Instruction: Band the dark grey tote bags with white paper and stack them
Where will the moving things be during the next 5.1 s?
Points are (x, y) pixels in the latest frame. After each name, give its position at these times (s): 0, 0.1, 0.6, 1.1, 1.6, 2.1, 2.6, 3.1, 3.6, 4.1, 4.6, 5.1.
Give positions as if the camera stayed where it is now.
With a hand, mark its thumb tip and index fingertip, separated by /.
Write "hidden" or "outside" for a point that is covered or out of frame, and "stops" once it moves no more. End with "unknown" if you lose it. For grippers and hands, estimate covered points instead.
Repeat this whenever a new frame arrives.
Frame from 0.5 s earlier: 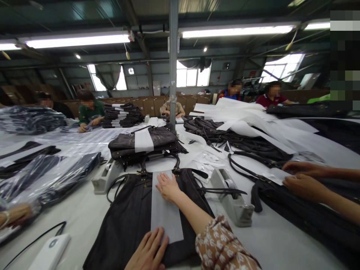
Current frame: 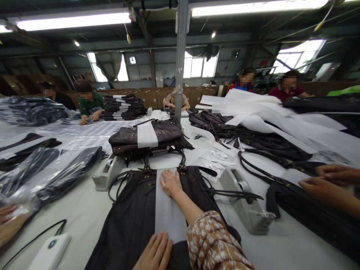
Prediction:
white paper band: (169, 206) (170, 207) (168, 210) (169, 213) (169, 220) (170, 210) (171, 201) (170, 202) (170, 203) (169, 204) (168, 206) (169, 208)
left hand: (167, 260)/(172, 241) (165, 265)/(172, 242) outside/(172, 245) (165, 269)/(172, 247) (163, 268)/(169, 258) (161, 231)/(159, 236) (164, 229)/(162, 234) (165, 224)/(163, 229) (159, 216)/(159, 225) (185, 241)/(177, 210) (182, 246)/(175, 217) (184, 246)/(175, 220)
right hand: (160, 177)/(161, 172) (160, 183)/(161, 176) outside outside (180, 242)/(186, 256) (180, 228)/(182, 228) (173, 222)/(169, 204) (165, 229)/(163, 207) (164, 226)/(163, 205) (167, 221)/(165, 203) (172, 210)/(170, 193) (234, 201)/(225, 186)

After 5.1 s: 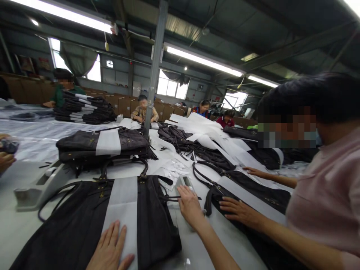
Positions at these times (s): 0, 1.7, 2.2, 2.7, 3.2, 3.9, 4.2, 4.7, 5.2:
piece of clear tape: hidden (201, 205) (201, 224) (161, 214) (118, 204) (117, 199) (116, 196) hidden hidden
left hand: (130, 253)/(126, 227) (127, 257)/(124, 231) (126, 258)/(124, 230) (131, 253)/(127, 225) (133, 247)/(128, 220) (134, 247)/(128, 222) (133, 248)/(128, 222) (132, 253)/(127, 227) (131, 256)/(126, 229)
right hand: (179, 199)/(174, 187) (205, 205)/(204, 214) (201, 220)/(201, 230) (194, 229)/(193, 235) (120, 205)/(120, 206) unknown

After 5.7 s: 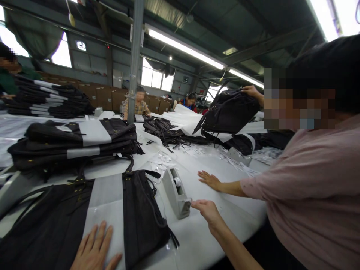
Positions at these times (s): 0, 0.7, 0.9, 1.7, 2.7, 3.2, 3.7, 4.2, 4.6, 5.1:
dark grey tote bag: (94, 221) (94, 221) (94, 221) (94, 221) (94, 221) (93, 219) (111, 202) (109, 202) stops
white paper band: (106, 214) (105, 218) (104, 219) (104, 214) (107, 213) (107, 202) stops
piece of clear tape: (190, 202) (195, 222) (197, 224) (111, 200) hidden hidden hidden hidden hidden hidden
left hand: (119, 254)/(112, 228) (117, 254)/(112, 228) (117, 254)/(111, 228) (117, 248)/(112, 219) (120, 249)/(114, 221) (118, 243)/(111, 222) (141, 176)/(141, 173) (139, 177)/(137, 173) stops
right hand: (192, 202)/(192, 207) (195, 217)/(196, 228) (198, 223)/(199, 231) (115, 196)/(117, 198) (97, 215)/(103, 192) (156, 190)/(150, 186) (150, 187)/(147, 179) (140, 187)/(139, 180) (140, 179)/(140, 178) (141, 174)/(141, 176)

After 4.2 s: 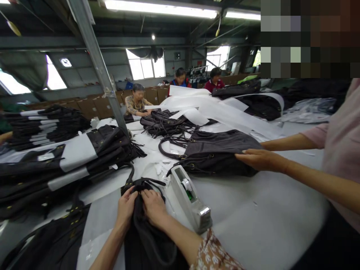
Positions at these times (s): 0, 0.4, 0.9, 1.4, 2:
dark grey tote bag: (104, 236) (102, 237) (101, 236) (103, 230) (102, 244)
left hand: (137, 191)/(137, 185) (136, 191)/(137, 185) (134, 189)/(137, 186) (142, 192)/(142, 184) (153, 193)/(149, 184)
right hand: (143, 203)/(140, 194) (141, 193)/(142, 190) (141, 186)/(142, 188) (144, 190)/(139, 189) (170, 200)/(158, 205)

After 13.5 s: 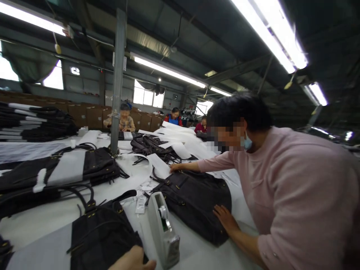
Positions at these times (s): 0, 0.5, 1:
dark grey tote bag: hidden (73, 240) outside

